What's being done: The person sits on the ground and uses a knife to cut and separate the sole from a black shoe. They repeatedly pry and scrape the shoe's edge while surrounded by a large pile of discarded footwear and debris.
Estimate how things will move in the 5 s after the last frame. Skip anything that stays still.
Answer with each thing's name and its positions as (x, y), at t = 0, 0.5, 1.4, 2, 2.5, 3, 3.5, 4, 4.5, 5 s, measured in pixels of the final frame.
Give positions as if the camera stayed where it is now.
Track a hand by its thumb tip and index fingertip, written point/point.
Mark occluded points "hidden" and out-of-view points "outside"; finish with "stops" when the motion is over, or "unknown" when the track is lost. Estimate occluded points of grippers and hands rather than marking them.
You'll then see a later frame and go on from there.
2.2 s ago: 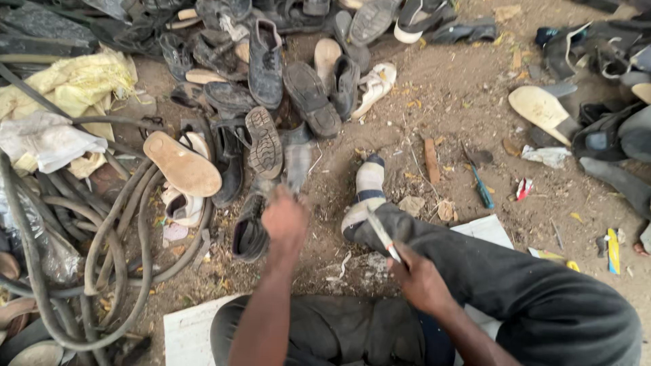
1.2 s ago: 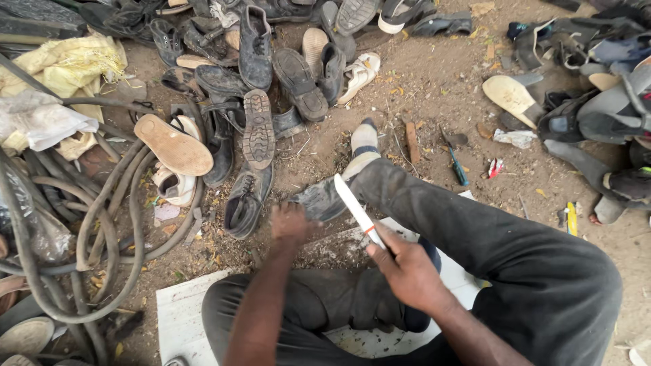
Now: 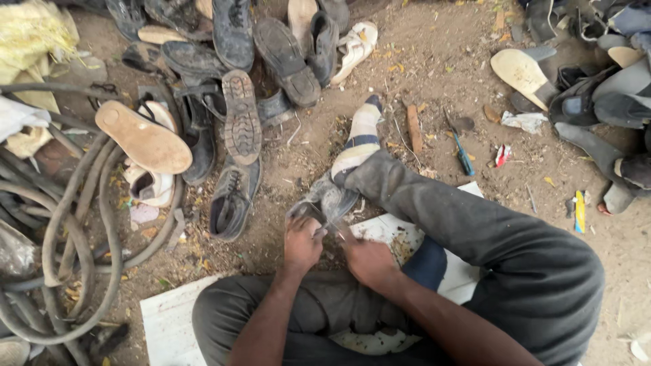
knife with a steel blade: (343, 233) (340, 250) (375, 279) (377, 270) (384, 264) (372, 214) (369, 217) (366, 224) (361, 247) (365, 229)
dusty grey lace-up shoe: (322, 204) (326, 206) (355, 216) (375, 221) (376, 218) (318, 213) (310, 218) (309, 222) stops
left hand: (324, 231)/(319, 230) (326, 232)/(318, 232) (369, 235)/(365, 229) (383, 217)/(383, 218) (368, 246)/(368, 242) (359, 209)/(353, 210) (353, 204)/(349, 203) (348, 207)/(342, 211) (338, 206)/(338, 206) (340, 204)/(340, 208)
right hand: (348, 251)/(347, 226) (338, 255)/(339, 252) (376, 291)/(375, 278) (373, 281)/(376, 267) (382, 270)/(385, 274) (369, 222)/(373, 216) (367, 224)/(369, 221) (365, 235)/(367, 232) (358, 257)/(364, 248) (367, 244)/(369, 238)

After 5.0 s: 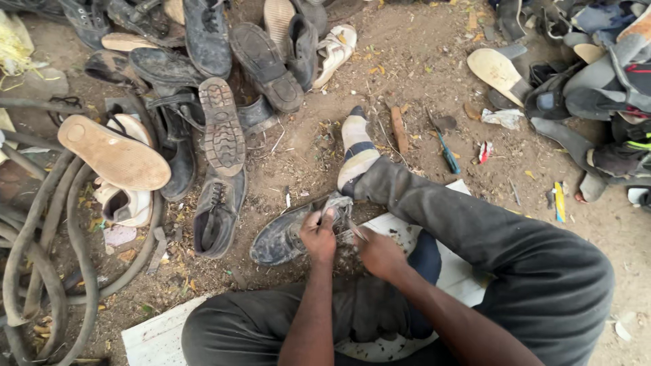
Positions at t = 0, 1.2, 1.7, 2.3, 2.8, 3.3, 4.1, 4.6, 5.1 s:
knife with a steel blade: (356, 231) (333, 246) (329, 236) (334, 233) (316, 258) (326, 260) (342, 295) (345, 297) (350, 243)
dusty grey lace-up shoe: (296, 230) (285, 228) (290, 222) (297, 221) (295, 226) (305, 217) (299, 223) (304, 228) (291, 236)
left hand: (329, 208)/(329, 212) (301, 201)/(296, 198) (316, 235)/(311, 222) (315, 217)/(311, 218) (297, 212)/(296, 214) (324, 244)/(295, 210) (316, 232)/(302, 225) (305, 225)/(303, 218) (283, 233)/(279, 231)
right hand: (359, 247)/(361, 240) (331, 251)/(329, 238) (325, 241)/(327, 234) (335, 241)/(337, 232) (322, 279)/(322, 272) (325, 267)/(327, 263) (344, 313)/(344, 304) (342, 312)/(345, 297) (357, 267)/(356, 250)

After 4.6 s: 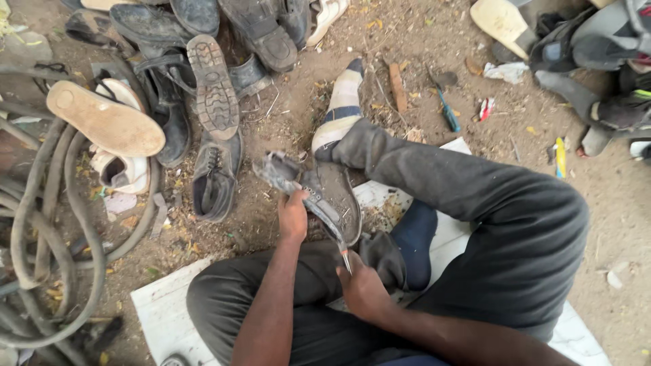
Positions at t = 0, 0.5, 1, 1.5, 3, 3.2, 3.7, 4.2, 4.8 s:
knife with a steel blade: (345, 257) (349, 205) (332, 215) (329, 223) (320, 244) (357, 258) (326, 256) (348, 215) (374, 180)
dusty grey lace-up shoe: (303, 193) (290, 201) (282, 194) (280, 211) (272, 290) (272, 302) (203, 365) outside hidden
grey-brown shoe sole: (342, 203) (342, 203) (342, 203) (342, 203) (342, 203) (342, 203) (342, 203) (342, 203) (95, 260)
left hand: (304, 189)/(301, 184) (282, 199)/(278, 198) (278, 211)/(258, 198) (287, 231)/(267, 230) (294, 308)/(283, 306) (291, 321)/(271, 317) (274, 300)/(259, 292) (335, 172)/(320, 161) (159, 324)/(141, 304)
right hand: (342, 271)/(345, 257) (356, 227)/(355, 212) (328, 213)/(326, 206) (331, 228)/(328, 221) (341, 261)/(327, 243) (369, 273)/(356, 249) (343, 276)/(331, 247) (359, 236)/(357, 209) (379, 205)/(380, 183)

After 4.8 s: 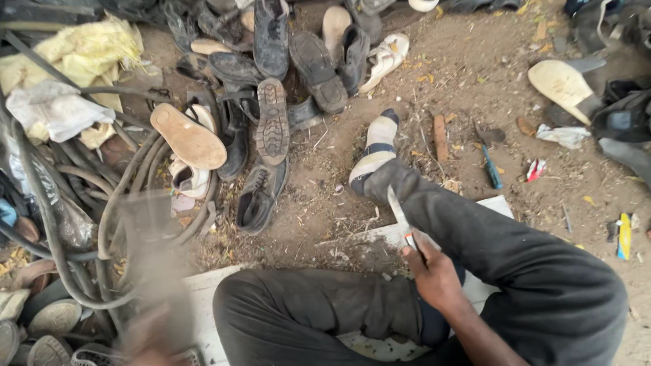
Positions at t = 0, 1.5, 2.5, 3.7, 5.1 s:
knife with a steel blade: (404, 225) (348, 217) (371, 262) (366, 265) (380, 233)
dusty black lace-up shoe: (260, 196) (345, 194) (357, 200) (377, 222) (327, 222)
left hand: (186, 317)/(177, 296) (344, 227)/(345, 220) (359, 234)/(355, 228) (382, 248)/(391, 234) (368, 207)/(368, 206)
right hand: (405, 250)/(410, 229) (367, 239)/(367, 226) (369, 264)/(369, 265) (365, 258)/(360, 269) (374, 238)/(378, 234)

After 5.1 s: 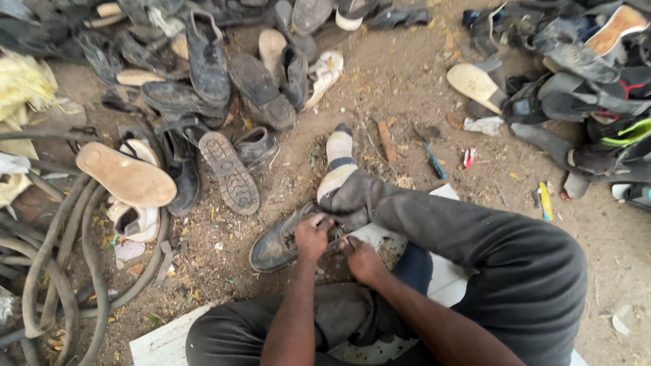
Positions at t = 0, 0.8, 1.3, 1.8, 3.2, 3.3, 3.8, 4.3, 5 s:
knife with a steel blade: (345, 239) (344, 281) (333, 275) (349, 239) (343, 274) (346, 272) (352, 303) (355, 237) (334, 233)
dusty black lace-up shoe: (291, 239) (286, 237) (286, 229) (320, 217) (320, 221) (323, 224) (335, 229) (296, 222) (300, 237)
left hand: (328, 216)/(328, 215) (302, 219)/(303, 213) (310, 218)/(306, 218) (335, 208)/(326, 213) (344, 247)/(325, 257) (344, 245)/(329, 259) (339, 238)/(338, 244) (286, 235)/(278, 222) (315, 219)/(308, 220)
right hand: (340, 245)/(342, 241) (349, 281)/(344, 267) (341, 293)/(344, 286) (353, 252)/(355, 248) (343, 279)/(347, 277) (349, 287)/(351, 281) (346, 318)/(349, 321) (363, 264)/(364, 252) (336, 242)/(336, 232)

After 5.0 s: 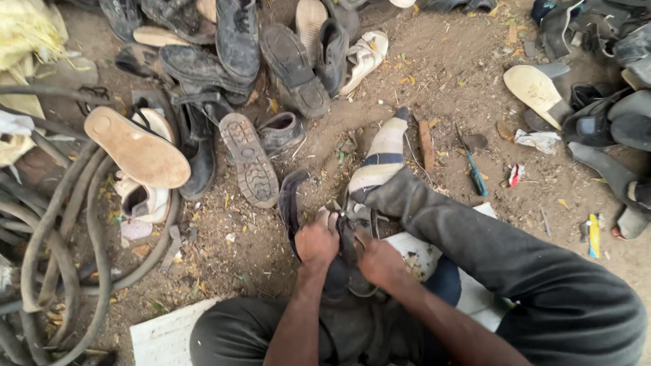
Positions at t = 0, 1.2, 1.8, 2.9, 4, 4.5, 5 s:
knife with a steel blade: (352, 232) (374, 288) (354, 237) (384, 227) (366, 235) (379, 226) (382, 231)
dusty black lace-up shoe: (315, 232) (259, 308) (303, 248) hidden hidden hidden hidden
dark shoe with brown treaded sole: (249, 160) (249, 160) (249, 160) (249, 160) (245, 147) (314, 232) (309, 220)
left hand: (334, 215)/(326, 214) (236, 277)/(236, 282) (357, 242)/(321, 200) (370, 184)/(352, 179) (281, 163)/(224, 154) (328, 250)/(315, 258) (298, 237)/(288, 218)
right hand: (353, 241)/(353, 230) (382, 303)/(375, 281) (362, 252)/(361, 238) (388, 251)/(388, 238) (372, 257)/(374, 241) (382, 248)/(381, 234) (387, 259)/(388, 239)

